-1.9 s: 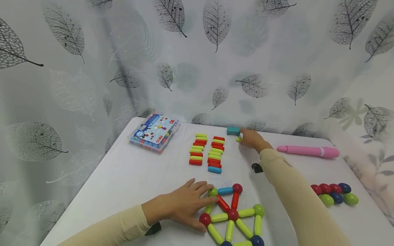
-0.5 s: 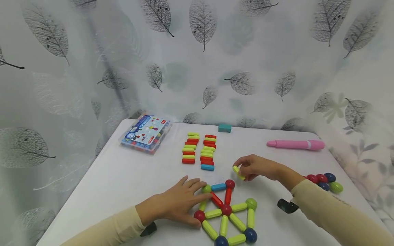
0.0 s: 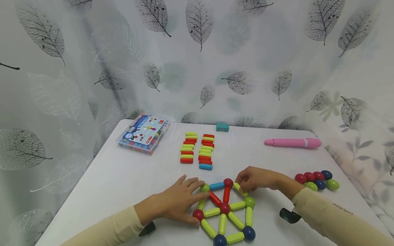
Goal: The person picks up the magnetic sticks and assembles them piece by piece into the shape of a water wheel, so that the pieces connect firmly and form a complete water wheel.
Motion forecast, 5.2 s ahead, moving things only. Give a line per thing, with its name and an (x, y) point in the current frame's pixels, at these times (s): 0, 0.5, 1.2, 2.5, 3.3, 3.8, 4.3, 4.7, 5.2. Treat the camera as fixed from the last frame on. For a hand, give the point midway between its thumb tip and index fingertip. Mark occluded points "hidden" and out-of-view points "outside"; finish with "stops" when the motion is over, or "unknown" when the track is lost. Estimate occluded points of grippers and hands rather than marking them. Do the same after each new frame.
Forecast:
red magnetic stick: (187, 161) (187, 161) (187, 161) (187, 161) (190, 161) (189, 162) (188, 163) (215, 180) (227, 204)
right hand: (239, 189) (239, 191) (238, 193) (237, 188) (247, 202) (247, 201) (246, 201) stops

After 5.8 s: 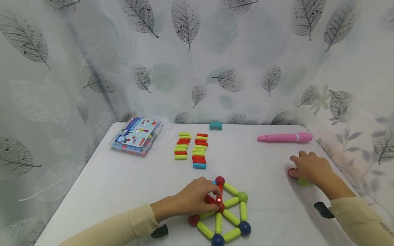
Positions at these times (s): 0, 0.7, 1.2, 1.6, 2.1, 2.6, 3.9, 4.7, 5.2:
red magnetic ball: (293, 172) (286, 171) (232, 174) (220, 195) stops
blue magnetic stick: (199, 166) (199, 166) (199, 166) (199, 166) (199, 166) (201, 166) (218, 170) (221, 175) (221, 176)
left hand: (221, 204) (204, 199) (203, 203) (202, 204) (203, 197) (201, 168) (221, 173) (222, 176) (206, 198)
right hand: (293, 167) (285, 173) (234, 174) (220, 193) (222, 195) (241, 181) (241, 191) (253, 180) (298, 165)

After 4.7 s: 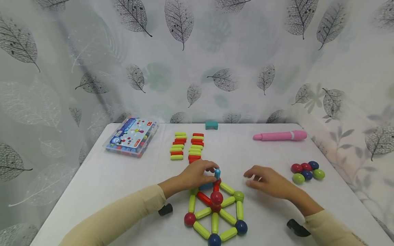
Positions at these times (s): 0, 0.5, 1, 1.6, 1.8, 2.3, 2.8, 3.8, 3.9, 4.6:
red magnetic ball: (296, 168) (294, 166) (290, 163) (224, 165) (217, 166) stops
red magnetic stick: (194, 161) (194, 161) (194, 161) (194, 161) (194, 161) (194, 161) (194, 161) (199, 163) (198, 164) (209, 177)
left hand: (218, 175) (202, 198) (199, 207) unknown
right hand: (249, 178) (293, 163) (285, 163) (224, 163) (217, 165) (216, 166) (226, 166) (237, 194) stops

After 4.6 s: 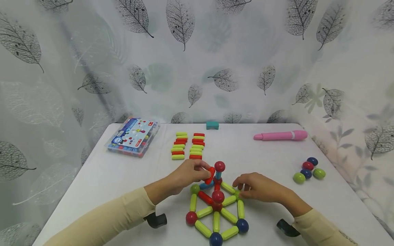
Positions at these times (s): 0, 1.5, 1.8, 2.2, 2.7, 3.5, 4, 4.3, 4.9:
red magnetic stick: (210, 176) (218, 179) stops
yellow magnetic stick: (178, 157) (178, 157) (178, 157) (178, 157) (178, 157) (180, 157) (182, 157) (182, 157) (181, 165)
left hand: (212, 174) (217, 174) (218, 175) (217, 176) (212, 178) (186, 160) (182, 156) (182, 156) (182, 165)
right hand: (237, 193) (233, 192) (231, 180) (229, 178) (228, 180) (241, 195) (241, 198) stops

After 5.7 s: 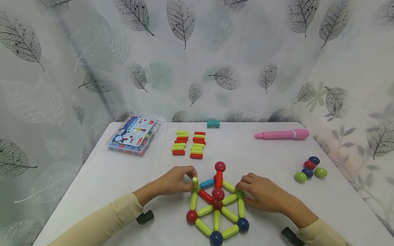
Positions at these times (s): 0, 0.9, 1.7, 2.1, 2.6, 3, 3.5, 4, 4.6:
green magnetic ball: (300, 177) (297, 177) (260, 159) (208, 166) (195, 175) stops
left hand: (196, 184) (198, 185) (198, 185) (198, 185) (199, 184) (200, 184) (188, 168) (184, 153) (182, 153)
right hand: (242, 197) (296, 177) (259, 164) (209, 171) (194, 181) (197, 180) (236, 175) (244, 201) (241, 199)

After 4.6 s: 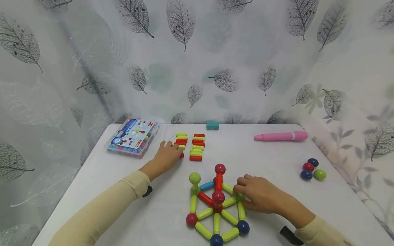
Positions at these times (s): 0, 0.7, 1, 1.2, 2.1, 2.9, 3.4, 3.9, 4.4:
red magnetic stick: (181, 156) (203, 158) (208, 169) (208, 170) (207, 173) stops
left hand: (182, 155) (202, 162) (208, 172) (208, 174) (184, 150) (180, 153) (181, 154) (181, 155) (181, 159)

